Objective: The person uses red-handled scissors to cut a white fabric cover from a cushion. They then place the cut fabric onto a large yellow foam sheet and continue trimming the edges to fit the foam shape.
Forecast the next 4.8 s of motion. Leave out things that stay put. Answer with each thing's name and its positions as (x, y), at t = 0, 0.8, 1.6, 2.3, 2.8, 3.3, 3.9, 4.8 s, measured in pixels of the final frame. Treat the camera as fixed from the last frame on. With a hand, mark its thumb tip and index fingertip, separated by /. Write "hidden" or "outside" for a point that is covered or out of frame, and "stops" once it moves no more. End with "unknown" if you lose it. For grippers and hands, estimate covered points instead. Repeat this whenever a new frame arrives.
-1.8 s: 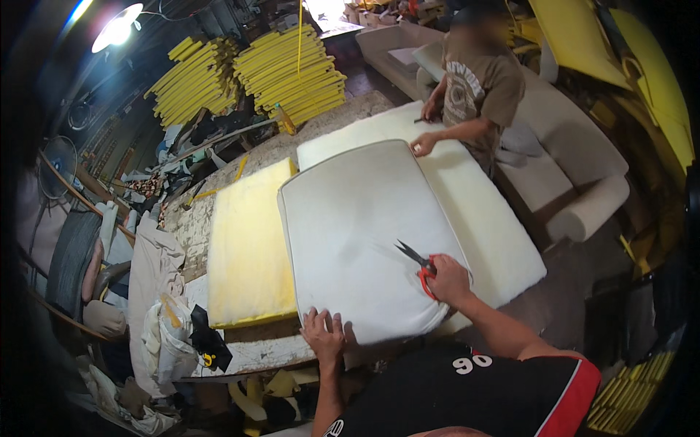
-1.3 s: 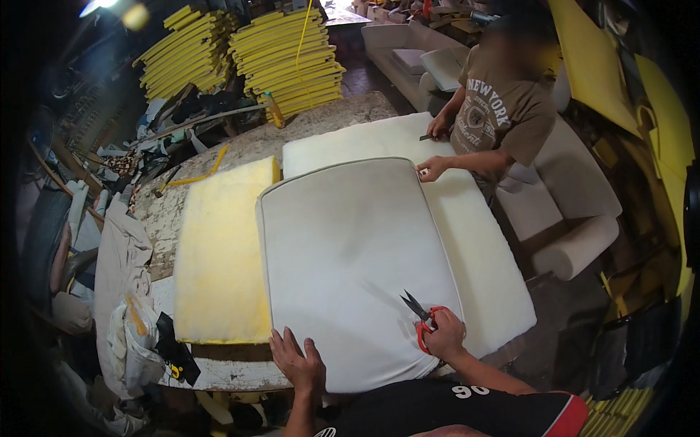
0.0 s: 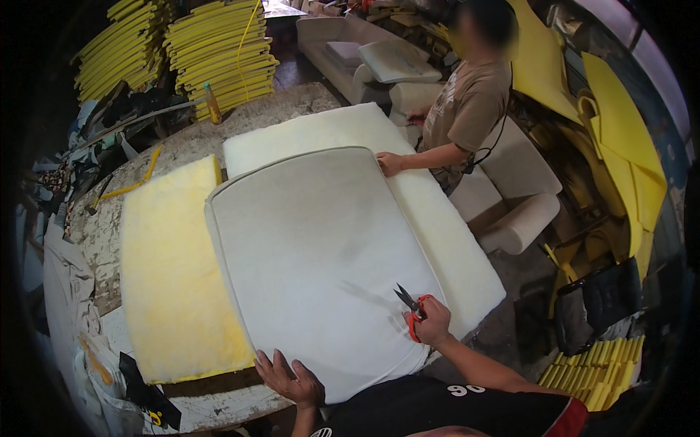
red-handled scissors: (416, 308) (410, 300) (407, 300) stops

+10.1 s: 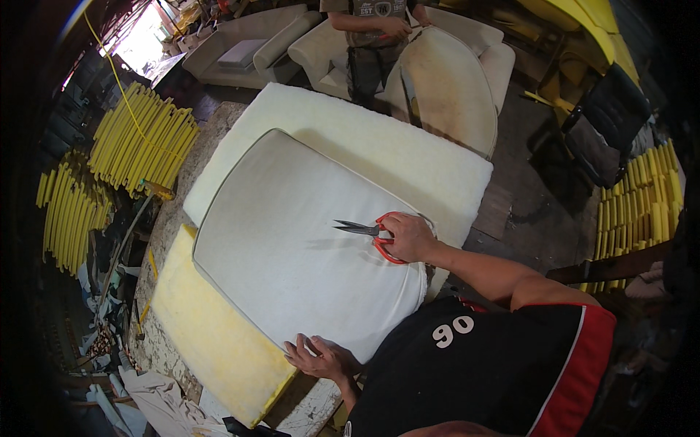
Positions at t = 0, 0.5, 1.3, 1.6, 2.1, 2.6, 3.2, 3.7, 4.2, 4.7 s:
red-handled scissors: (374, 232) (374, 231) (373, 230) (372, 231) (470, 149) (497, 122) (490, 127) (496, 104) (436, 48) (505, 101)
stained white cushion with torn cover: (448, 91) (448, 91) (448, 91) (448, 91) (448, 91) (448, 91) (453, 98) (479, 77) (463, 121) (456, 124)
left hand: (312, 340)/(299, 338) (312, 340)/(299, 338) (308, 340)/(299, 338) (304, 342)/(295, 339) (306, 337)/(293, 339) (337, 317)/(322, 320) (336, 325)/(324, 329) (340, 304)/(322, 311) (498, 151)/(455, 127) (421, 192)/(394, 189)
right hand: (379, 243)/(386, 229) (380, 243)/(387, 230) (377, 240)/(383, 226) (377, 243)/(382, 227) (470, 152)/(469, 148) (493, 121)/(494, 122) (489, 124)/(494, 124) (492, 106)/(491, 100) (445, 58)/(442, 54) (503, 100)/(504, 100)

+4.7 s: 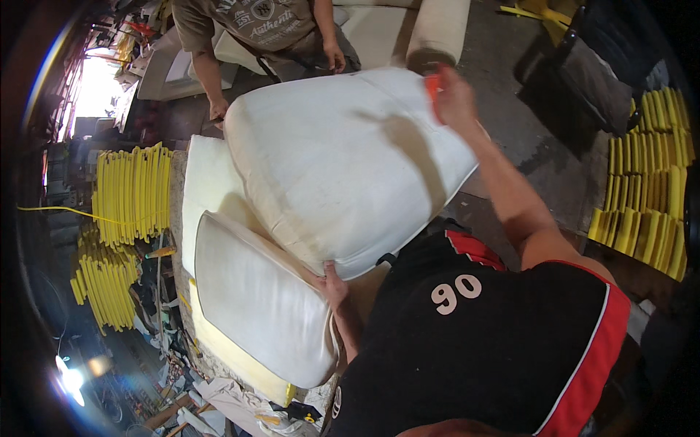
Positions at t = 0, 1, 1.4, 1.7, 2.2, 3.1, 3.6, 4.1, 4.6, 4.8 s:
red-handled scissors: (433, 85) (458, 81) (448, 94) (450, 93) (449, 86) (424, 54) (439, 61) (458, 110) (452, 110) (460, 111)
stained white cushion with torn cover: (348, 169) (329, 119) (316, 107) (321, 108) (330, 107) (343, 106) (344, 100) (332, 106) stops
left hand: (326, 260)/(306, 253) (265, 232)/(252, 228) (327, 82)/(331, 55) (343, 63)/(353, 45) (355, 95)/(378, 67) (388, 77)/(374, 88) (394, 78)/(384, 92) (400, 81)/(390, 94) stops
right hand: (427, 87)/(433, 81) (428, 96)/(443, 100) (410, 111)/(427, 104) (414, 108)/(430, 104) (422, 91)/(432, 97) (413, 64)/(411, 52) (433, 66)/(442, 61) (451, 98)/(466, 147) (446, 101)/(460, 144) (450, 108)/(457, 144)

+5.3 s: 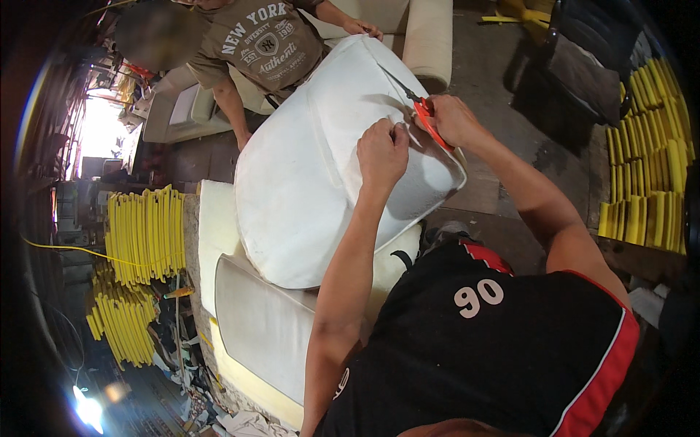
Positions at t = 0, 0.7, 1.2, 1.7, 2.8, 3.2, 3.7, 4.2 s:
red-handled scissors: (419, 105) (455, 102) (475, 131) (463, 121) (491, 255) (472, 263) (454, 266) (476, 257)
stained white cushion with torn cover: (339, 164) (342, 164) (345, 166) (334, 165) (270, 192) stops
left hand: (400, 127)/(392, 137) (396, 125)/(391, 135) (387, 180)/(380, 165) (373, 276)/(370, 269) (432, 345)/(425, 340) (425, 359)/(420, 356) (434, 362)/(431, 359) (431, 349)/(430, 348)
right hand: (417, 120)/(431, 117) (445, 96)/(449, 99) (461, 127)/(462, 136) (451, 116)/(442, 118) (499, 258)/(498, 255) (478, 264)/(478, 258) (461, 270)/(465, 264) (475, 267)/(488, 257)

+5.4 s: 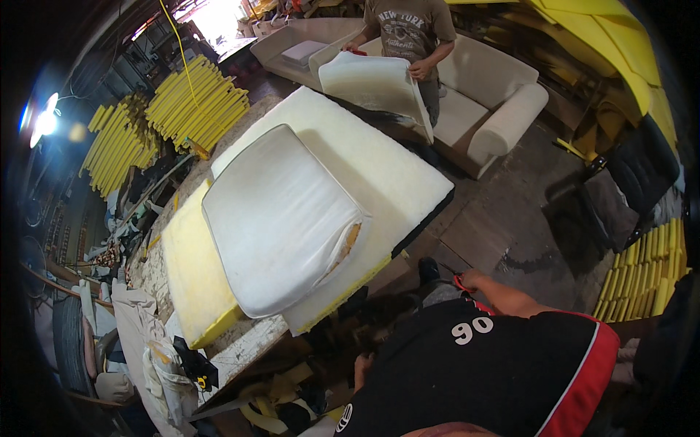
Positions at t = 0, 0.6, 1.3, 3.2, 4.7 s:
red-handled scissors: (456, 282) (469, 282) (450, 207) (399, 198) (408, 189)
left hand: (373, 353)/(369, 355) (378, 347)/(375, 350) (344, 282)/(340, 269) (527, 43)/(522, 51) (372, 239)/(379, 238)
right hand: (460, 284)/(467, 284) (472, 282)/(478, 283) (448, 212)/(456, 204) (403, 203)/(405, 194) (404, 196)/(404, 188)

